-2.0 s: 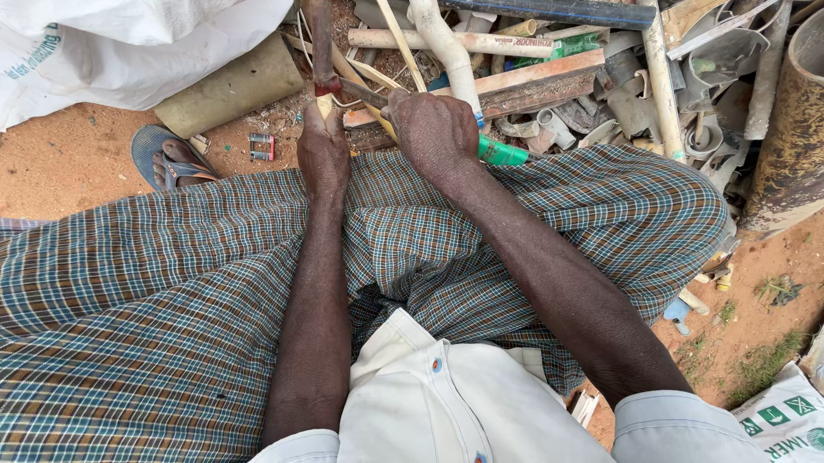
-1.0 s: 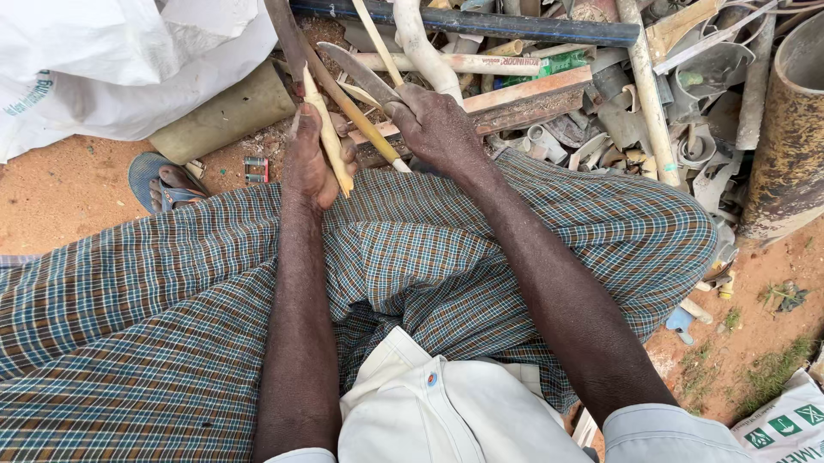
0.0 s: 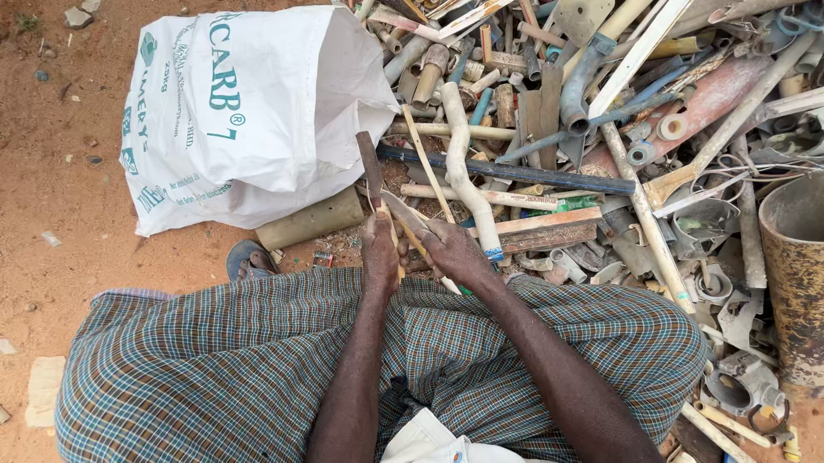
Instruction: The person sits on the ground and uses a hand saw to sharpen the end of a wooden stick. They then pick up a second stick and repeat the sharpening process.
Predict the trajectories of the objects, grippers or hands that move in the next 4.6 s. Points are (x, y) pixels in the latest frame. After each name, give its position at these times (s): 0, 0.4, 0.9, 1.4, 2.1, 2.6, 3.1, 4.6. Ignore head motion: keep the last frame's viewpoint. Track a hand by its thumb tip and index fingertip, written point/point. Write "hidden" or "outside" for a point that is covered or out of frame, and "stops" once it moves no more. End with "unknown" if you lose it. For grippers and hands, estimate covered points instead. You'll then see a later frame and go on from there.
green-handled knife: (424, 233) (419, 230) (412, 239) (400, 236) (408, 253) (426, 248) (422, 246) (401, 255)
cream stick with brown covering: (379, 206) (377, 202) (373, 209) (363, 205) (365, 211) (375, 233) (373, 239) (408, 240)
left hand: (380, 212)/(395, 219) (375, 210)/(394, 215) (368, 203)/(382, 204) (375, 206)/(378, 204) (373, 210)/(377, 207) (375, 238)/(384, 241) (370, 242)/(379, 246) (403, 256)/(415, 274)
right hand: (424, 231)/(422, 238) (418, 232)/(413, 243) (407, 234)/(405, 243) (398, 245)/(400, 246) (421, 298)/(434, 271) (447, 280)/(451, 251) (434, 275)/(446, 249) (433, 279)/(438, 238)

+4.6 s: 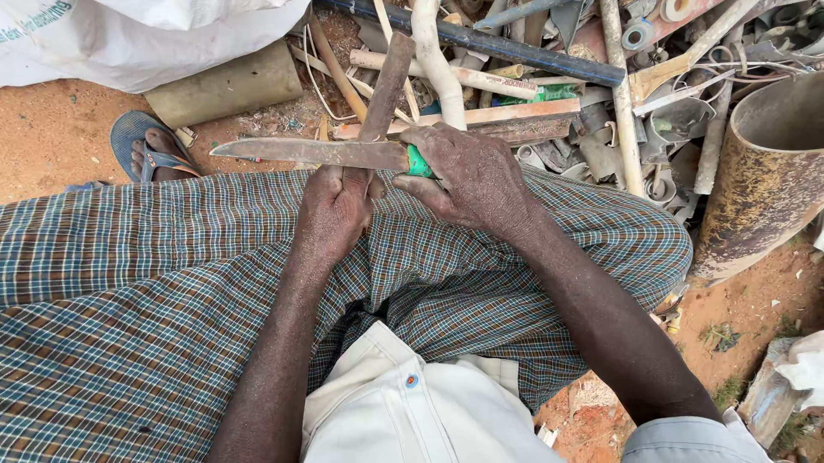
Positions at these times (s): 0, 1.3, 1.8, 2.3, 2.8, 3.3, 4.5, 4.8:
green-handled knife: (360, 154) (385, 153) (415, 154) (398, 166) (390, 170) (361, 182) (375, 196) (370, 191)
cream stick with brown covering: (371, 135) (372, 139) (337, 177) (339, 176) (335, 180) (354, 197) (372, 178) (373, 175)
left hand: (363, 155)/(376, 180) (364, 172)/(373, 204) (338, 171)/(353, 176) (338, 177)/(352, 181) (335, 181)/(349, 184) (364, 196)/(372, 209) (375, 195)/(381, 211) (375, 203)/(377, 238)
right hand: (399, 189)/(409, 136) (422, 168)/(424, 133) (452, 155)/(451, 122) (428, 182)/(434, 152) (422, 189)/(427, 153) (390, 197)/(402, 162) (412, 221)/(420, 169) (402, 212)/(414, 165)

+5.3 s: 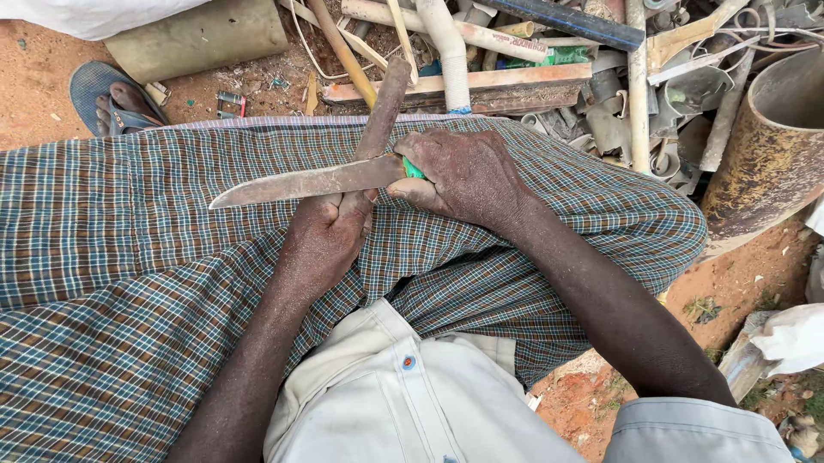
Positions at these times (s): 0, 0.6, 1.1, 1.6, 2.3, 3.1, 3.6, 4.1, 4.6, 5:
green-handled knife: (357, 176) (435, 139) (385, 160) (401, 151) (405, 153) (367, 166) (348, 147) (360, 171) (387, 166) (353, 156)
cream stick with brown covering: (363, 161) (326, 183) (372, 178) (277, 181) (321, 170) (357, 189) (368, 166) (358, 200) (368, 202) (373, 185)
left hand: (366, 195)/(367, 224) (330, 191)/(348, 207) (386, 194)/(391, 212) (294, 180)/(311, 198) (320, 177)/(335, 184) (353, 194)/(366, 194) (375, 197)/(386, 204) (373, 194)/(382, 197) (366, 207)/(378, 220) (385, 208)/(392, 217)
right hand: (390, 198)/(409, 155) (459, 168)/(478, 107) (419, 188)/(438, 135) (431, 172)/(454, 142) (440, 174)/(450, 139) (404, 181)/(424, 141) (395, 176)/(408, 122) (385, 181)/(404, 120) (408, 188)/(429, 135) (390, 185)/(415, 154)

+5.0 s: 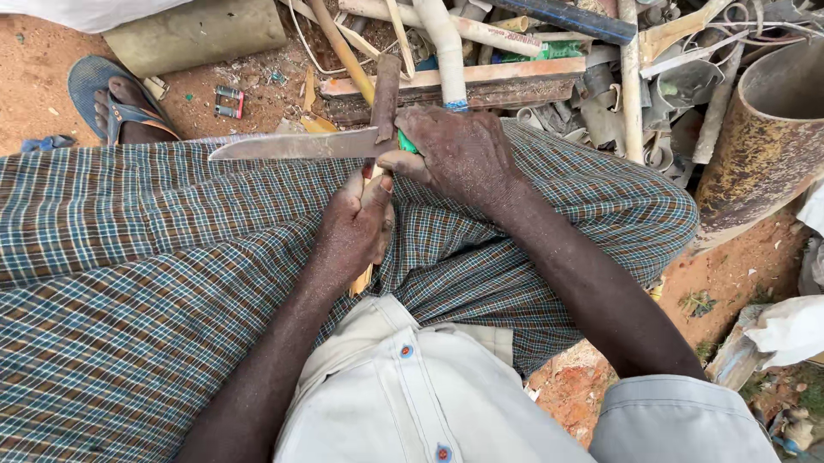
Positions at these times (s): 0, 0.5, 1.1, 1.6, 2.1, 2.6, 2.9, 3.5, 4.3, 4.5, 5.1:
green-handled knife: (354, 143) (395, 123) (398, 122) (404, 131) (414, 129) (420, 119) (361, 122) (369, 124) (417, 124) (386, 132) (342, 124)
cream stick with brown covering: (375, 171) (326, 168) (355, 164) (356, 178) (364, 183) (360, 184) (370, 173) (354, 183) (332, 162) (349, 163) (364, 171)
left hand: (386, 194)/(392, 204) (342, 162)/(356, 183) (371, 176)/(377, 190) (367, 187)/(371, 204) (366, 193)/(376, 206) (358, 207)/(371, 228) (381, 194)/(388, 206) (361, 190)/(371, 204) (339, 173)/(351, 185) (355, 174)/(365, 184) (369, 180)/(381, 194)
right hand: (391, 173)/(416, 144) (416, 144)/(441, 111) (423, 148)/(448, 112) (421, 149)/(451, 113) (432, 151)/(456, 115) (434, 154)/(464, 113) (399, 159)/(435, 135) (396, 148)/(424, 111) (438, 123)/(437, 151) (415, 148)/(428, 134) (380, 155)/(399, 113)

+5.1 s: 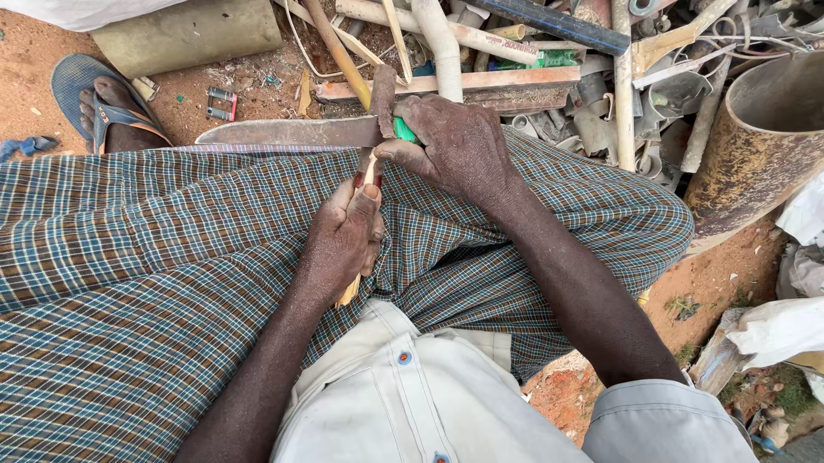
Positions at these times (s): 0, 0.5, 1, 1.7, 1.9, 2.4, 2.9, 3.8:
green-handled knife: (348, 131) (351, 135) (354, 129) (399, 159) (556, 46) (327, 199) (341, 155) (371, 170)
cream stick with brown covering: (368, 179) (367, 182) (365, 180) (322, 246) (307, 333) (313, 219) (326, 215) (290, 273)
left hand: (373, 188)/(384, 202) (365, 187)/(382, 199) (363, 189)/(378, 205) (322, 244)/(342, 273) (298, 316)/(313, 340) (311, 215)/(331, 228) (330, 220)/(350, 231) (290, 281)/(311, 294)
right hand: (385, 164)/(404, 122) (391, 164)/(409, 140) (392, 158)/(409, 126) (431, 178)/(446, 129) (530, 59)/(555, 69) (371, 223)/(378, 174) (377, 181)/(391, 136) (399, 198)/(413, 153)

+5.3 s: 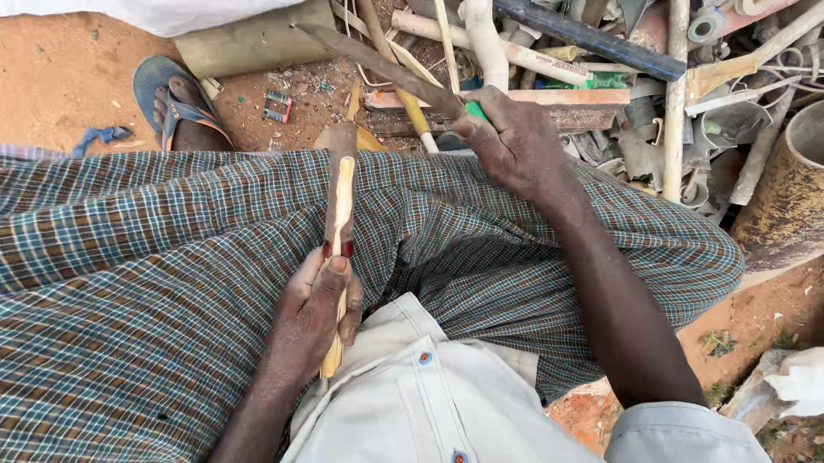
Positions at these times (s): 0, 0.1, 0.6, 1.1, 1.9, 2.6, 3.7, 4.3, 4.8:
green-handled knife: (425, 90) (377, 144) (362, 142) (388, 119) (431, 139) (427, 145) (417, 151) (419, 152) (435, 145)
cream stick with brown covering: (337, 248) (333, 251) (340, 246) (339, 234) (304, 168) (303, 170) (300, 186) (313, 189) (315, 191)
left hand: (332, 257)/(354, 267) (335, 252)/(358, 266) (334, 249)/(359, 258) (317, 239)/(353, 254) (274, 175)/(307, 175) (282, 175)/(315, 180) (291, 198)/(326, 202) (329, 211)/(328, 220) (336, 210)/(324, 211)
right hand: (463, 120)/(463, 112) (429, 167)/(434, 150) (403, 167)/(413, 141) (433, 154)/(437, 138) (469, 176)/(484, 129) (456, 184)/(483, 136) (447, 188)/(469, 134) (446, 182)/(467, 155) (461, 170)/(475, 140)

